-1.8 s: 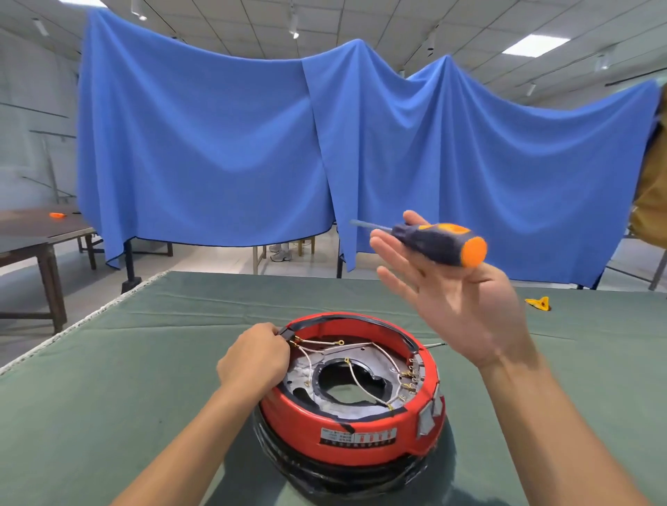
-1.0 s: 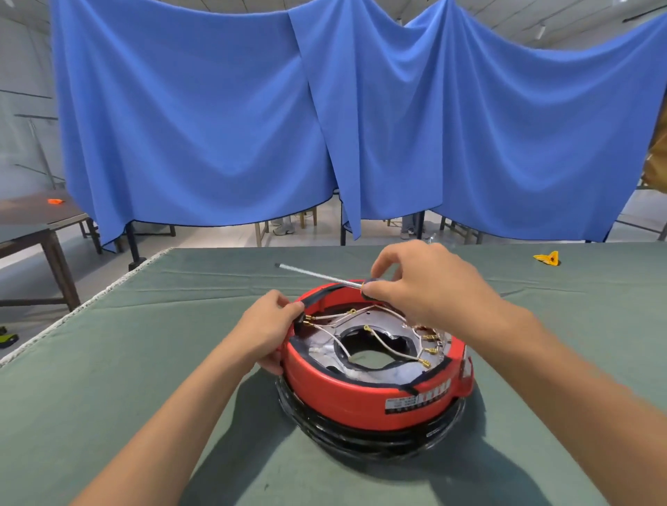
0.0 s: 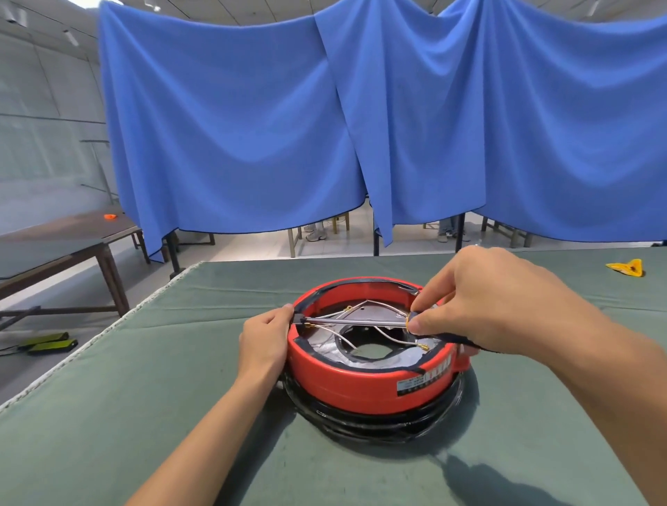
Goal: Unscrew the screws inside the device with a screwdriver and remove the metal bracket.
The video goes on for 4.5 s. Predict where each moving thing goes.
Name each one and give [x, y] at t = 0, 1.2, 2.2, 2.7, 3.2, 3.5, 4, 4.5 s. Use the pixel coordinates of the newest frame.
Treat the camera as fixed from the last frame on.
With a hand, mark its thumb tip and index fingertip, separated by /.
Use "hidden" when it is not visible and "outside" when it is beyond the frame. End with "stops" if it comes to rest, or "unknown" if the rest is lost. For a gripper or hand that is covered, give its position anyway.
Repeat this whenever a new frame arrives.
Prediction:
screwdriver with dark blue and orange handle: [409, 326] [407, 329] [380, 356] [409, 347] [407, 342] [399, 349] [404, 352] [402, 354]
left hand: [288, 303]/[294, 330] [295, 307]/[303, 319] [287, 314]/[299, 335] [287, 310]/[297, 323] [289, 314]/[300, 332] [291, 317]/[300, 341] [290, 318]/[297, 329] [288, 320]/[294, 330]
right hand: [400, 322]/[408, 323] [404, 327]/[411, 326] [400, 343]/[407, 334] [404, 344]/[410, 338] [407, 333]/[411, 326] [419, 336]/[421, 327] [412, 344]/[413, 331] [406, 345]/[415, 333]

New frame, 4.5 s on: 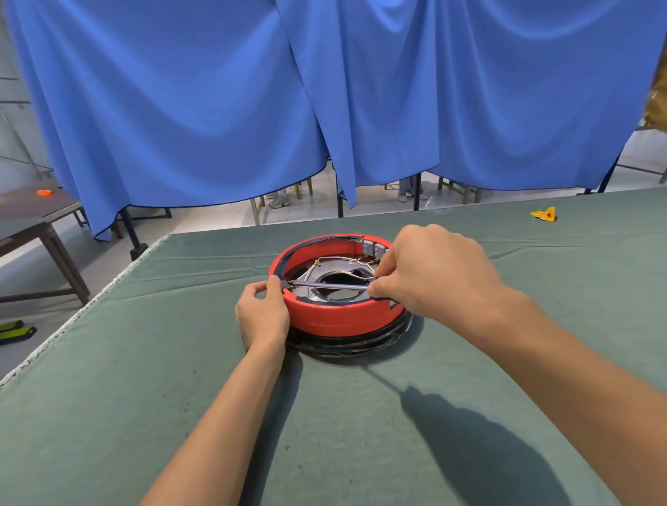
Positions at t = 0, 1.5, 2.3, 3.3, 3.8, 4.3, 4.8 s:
screwdriver with dark blue and orange handle: [365, 288] [367, 263] [384, 264] [383, 257] [381, 254] [387, 265] [395, 285]
round red and black cooker base: [341, 297] [344, 297] [362, 323] [362, 323] [365, 325] [363, 309] [361, 307]
left hand: [270, 276]/[275, 285] [274, 274]/[286, 288] [343, 279]/[343, 271] [292, 244]/[295, 252] [304, 292]/[298, 267] [293, 288]/[294, 274] [287, 280]/[291, 268]
right hand: [367, 280]/[374, 272] [375, 253]/[385, 252] [377, 249]/[386, 256] [383, 244]/[390, 256] [376, 247]/[388, 262] [375, 262]/[393, 271] [384, 283]/[403, 286]

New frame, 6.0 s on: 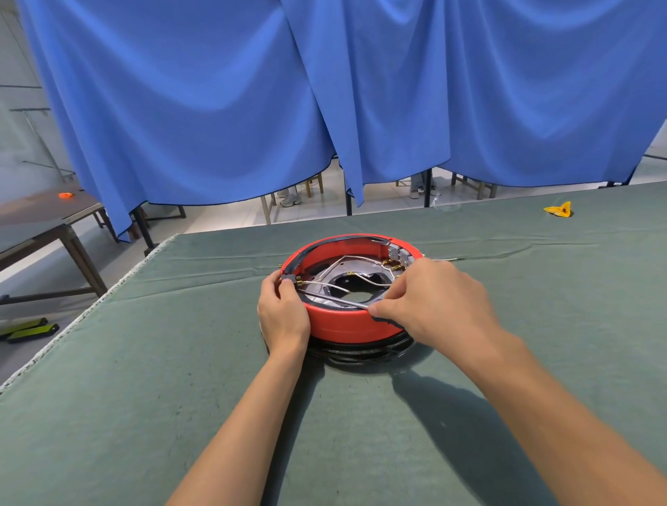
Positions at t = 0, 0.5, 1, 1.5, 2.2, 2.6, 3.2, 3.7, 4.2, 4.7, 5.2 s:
screwdriver with dark blue and orange handle: [367, 307] [380, 309] [392, 307] [396, 309] [375, 318] [369, 319] [364, 354] [401, 351] [405, 345] [406, 346] [367, 356]
right hand: [365, 298]/[377, 300] [375, 302]/[390, 308] [383, 298]/[402, 311] [383, 296]/[401, 309] [371, 305]/[391, 320] [367, 317]/[399, 342] [332, 317]/[352, 358] [354, 321]/[384, 350] [356, 319]/[392, 348] [356, 318]/[388, 354] [347, 330]/[353, 351]

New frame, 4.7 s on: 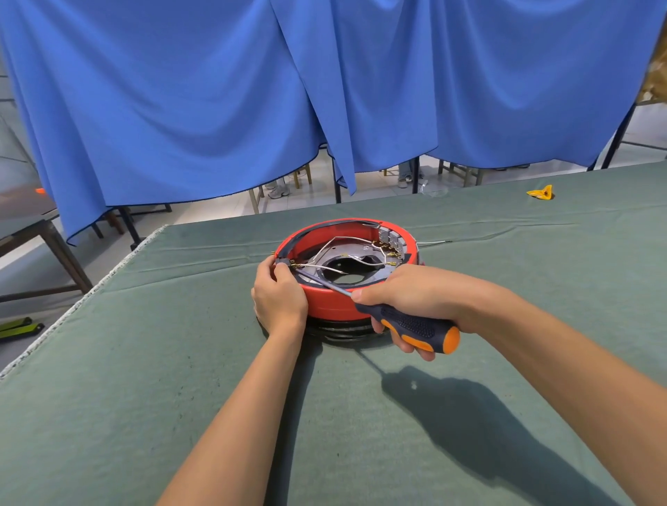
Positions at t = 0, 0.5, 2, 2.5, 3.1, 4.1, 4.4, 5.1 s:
screwdriver with dark blue and orange handle: [398, 319] [361, 331] [365, 305] [366, 303] [350, 310] [349, 309] [341, 310] [340, 309]
right hand: [350, 295]/[381, 328] [341, 308]/[347, 326] [365, 303]/[398, 334] [361, 298]/[393, 331] [363, 325]/[365, 343] [352, 304]/[377, 339] [355, 320]/[366, 350] [348, 311]/[360, 341]

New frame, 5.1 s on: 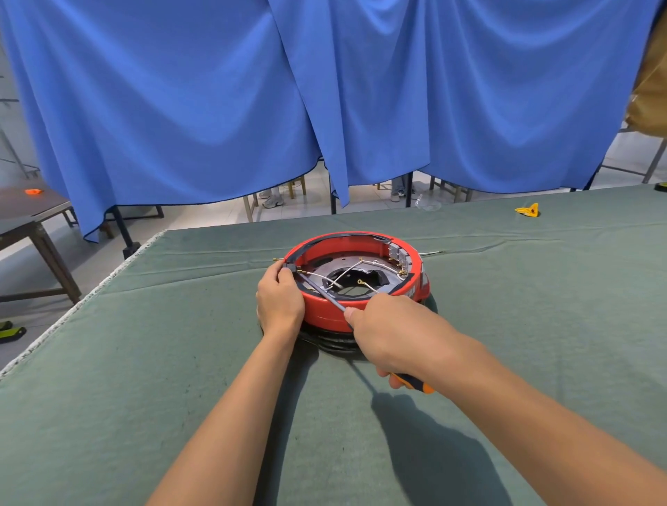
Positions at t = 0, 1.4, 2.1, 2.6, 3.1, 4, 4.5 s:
screwdriver with dark blue and orange handle: [346, 311] [383, 271] [384, 281] [376, 289] [375, 290] [386, 292] [389, 290]
round red and black cooker base: [354, 292] [365, 331] [324, 344] [324, 311] stops
left hand: [280, 269]/[287, 260] [293, 315]/[285, 313] [239, 300]/[248, 300] [262, 278]/[272, 263] [284, 271]/[276, 238] [286, 274]/[279, 247] [279, 272]/[275, 255]
right hand: [354, 313]/[365, 341] [367, 261]/[396, 285] [372, 270]/[400, 286] [378, 285]/[389, 311] [391, 298]/[392, 318] [396, 297]/[403, 313] [397, 292]/[407, 306]

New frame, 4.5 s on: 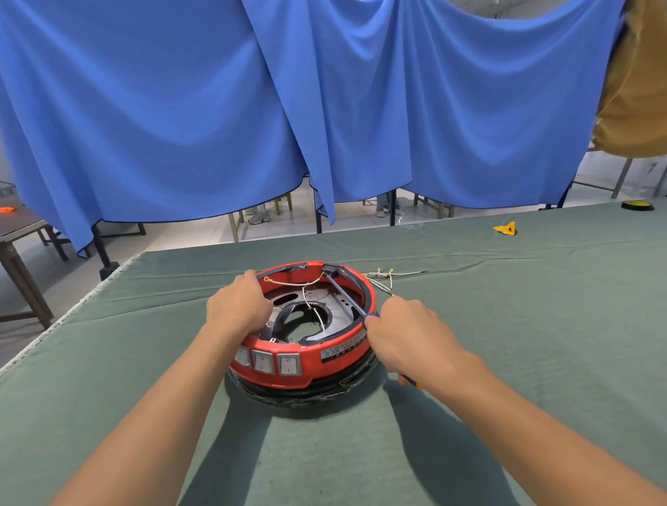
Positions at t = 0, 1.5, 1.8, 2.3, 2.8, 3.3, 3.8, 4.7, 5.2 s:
screwdriver with dark blue and orange handle: [369, 317] [370, 312] [374, 313] [373, 313] [373, 308] [389, 303] [370, 309] [363, 283] [367, 278]
left hand: [259, 297]/[255, 279] [249, 296]/[256, 274] [251, 295]/[257, 273] [249, 295]/[256, 276] [252, 296]/[258, 276] [254, 297]/[259, 277] [251, 296]/[259, 276] [284, 310]/[290, 309] [296, 299]/[293, 309]
right hand: [377, 318]/[387, 333] [373, 302]/[388, 318] [381, 309]/[394, 325] [381, 307]/[390, 323] [378, 301]/[393, 318] [385, 294]/[410, 317] [363, 300]/[387, 315] [362, 294]/[374, 292] [360, 294]/[376, 279]

